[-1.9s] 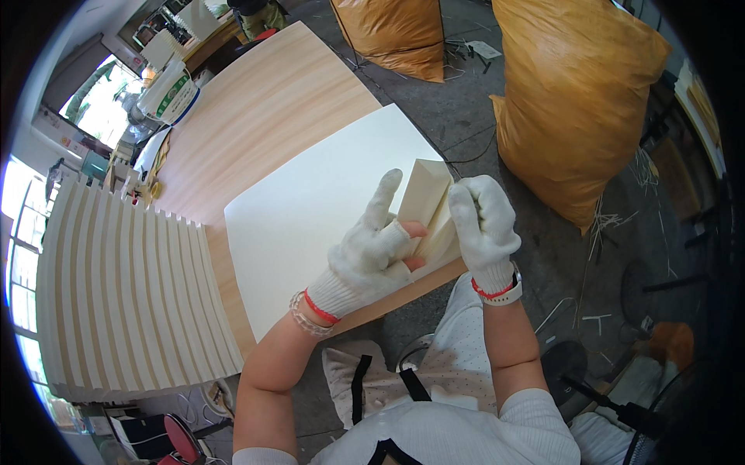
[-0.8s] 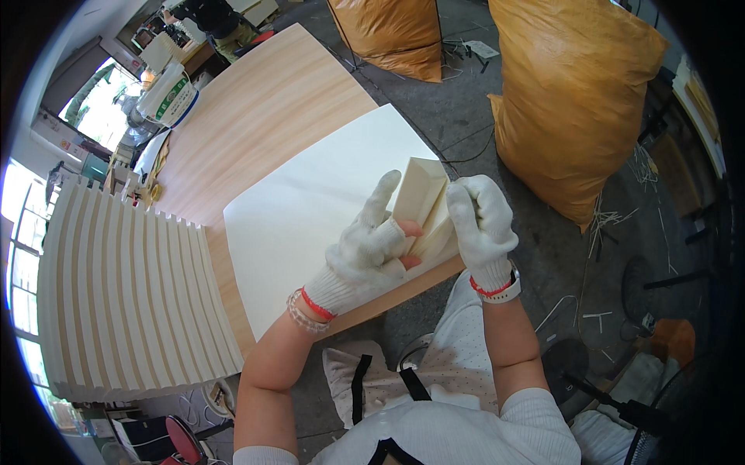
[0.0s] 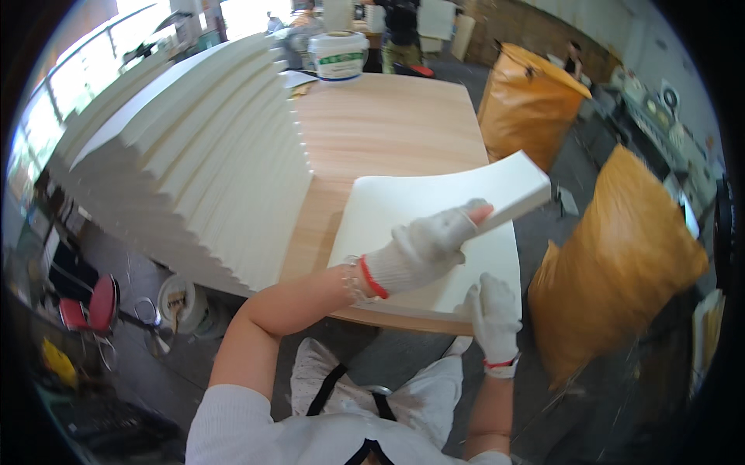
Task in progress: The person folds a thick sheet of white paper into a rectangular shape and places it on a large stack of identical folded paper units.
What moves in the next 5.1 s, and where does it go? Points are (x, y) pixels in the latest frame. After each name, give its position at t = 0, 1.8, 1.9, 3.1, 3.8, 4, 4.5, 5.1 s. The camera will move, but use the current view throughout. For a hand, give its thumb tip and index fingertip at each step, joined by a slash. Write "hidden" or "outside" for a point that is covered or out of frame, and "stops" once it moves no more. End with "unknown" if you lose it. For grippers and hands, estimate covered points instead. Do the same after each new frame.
bundle of white paper sheets: (471, 200) (190, 72) (182, 80) (171, 89) (168, 75) (168, 75) hidden hidden
left hand: (461, 246)/(489, 206) (92, 105)/(94, 96) (93, 121)/(95, 114) (99, 156)/(106, 138) (331, 290)/(340, 285) (454, 297)/(465, 292) (463, 299)/(468, 298) (465, 313)/(483, 283)
right hand: (471, 297)/(480, 281) (215, 43)/(229, 50) (205, 51)/(230, 57) (167, 127)/(204, 83) (503, 299)/(509, 295) (517, 307)/(518, 313) (501, 281)/(511, 286) (517, 286)/(521, 281)

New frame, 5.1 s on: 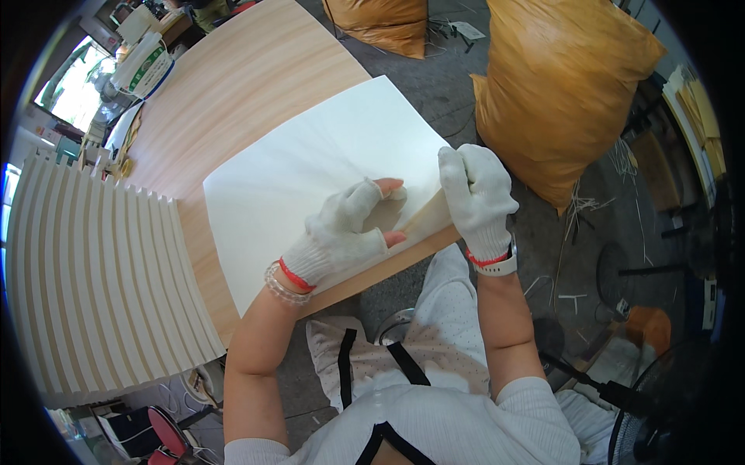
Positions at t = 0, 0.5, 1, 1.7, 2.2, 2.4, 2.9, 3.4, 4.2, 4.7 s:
left hand: (396, 240)/(394, 190) (399, 239)/(401, 205) (385, 225)/(408, 190) (395, 230)/(413, 202) (401, 234)/(413, 196) (400, 233)/(409, 201) (393, 230)/(409, 201) (396, 229)/(411, 196) (394, 226)/(396, 211) (395, 231)/(400, 210)
right hand: (439, 169)/(440, 159) (437, 170)/(437, 156) (434, 168)/(436, 166) (435, 166)/(439, 167) (431, 165)/(447, 177) (433, 166)/(443, 175) (433, 168)/(439, 173) (434, 170)/(435, 168) (436, 164)/(444, 174) (435, 163)/(446, 175)

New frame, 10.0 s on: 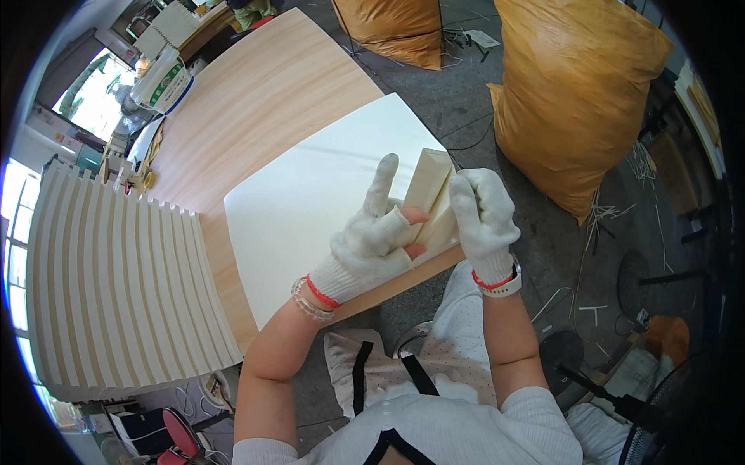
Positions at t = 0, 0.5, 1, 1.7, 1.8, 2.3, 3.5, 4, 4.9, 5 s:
bundle of white paper sheets: (335, 200) (337, 200) (336, 200) (337, 200) (337, 200) (341, 199) (119, 229) hidden (38, 322) (43, 313)
left hand: (412, 252)/(422, 223) (409, 249)/(423, 222) (406, 243)/(426, 220) (405, 245)/(423, 226) (406, 243)/(422, 225) (411, 254)/(417, 226) (151, 273)/(115, 257) (64, 272)/(23, 278) unknown
right hand: (450, 182)/(456, 189) (450, 181)/(454, 186) (450, 186)/(456, 191) (452, 187)/(456, 191) (452, 186)/(457, 189) (455, 185)/(458, 189) (291, 320)/(282, 307) (232, 315)/(217, 239) (25, 273)/(21, 256) (36, 263)/(35, 233)

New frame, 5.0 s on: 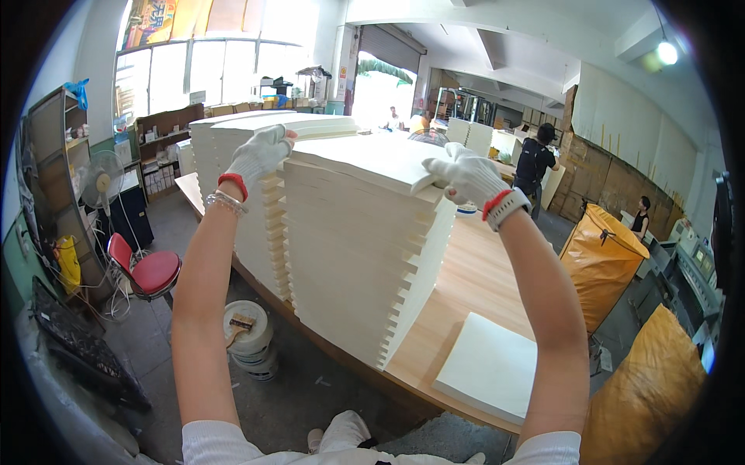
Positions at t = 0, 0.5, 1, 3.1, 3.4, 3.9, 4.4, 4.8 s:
left hand: (291, 142)/(288, 138) (279, 160)/(286, 148) (279, 161)/(282, 150) (512, 418)/(515, 404) (513, 419)/(524, 403) (513, 418)/(528, 403) stops
right hand: (422, 167)/(433, 160) (405, 191)/(422, 187) (406, 190)/(420, 189) (554, 400)/(556, 397) (557, 398)/(554, 407) (556, 400)/(556, 400) (555, 401)/(557, 399) (556, 399)/(555, 406)

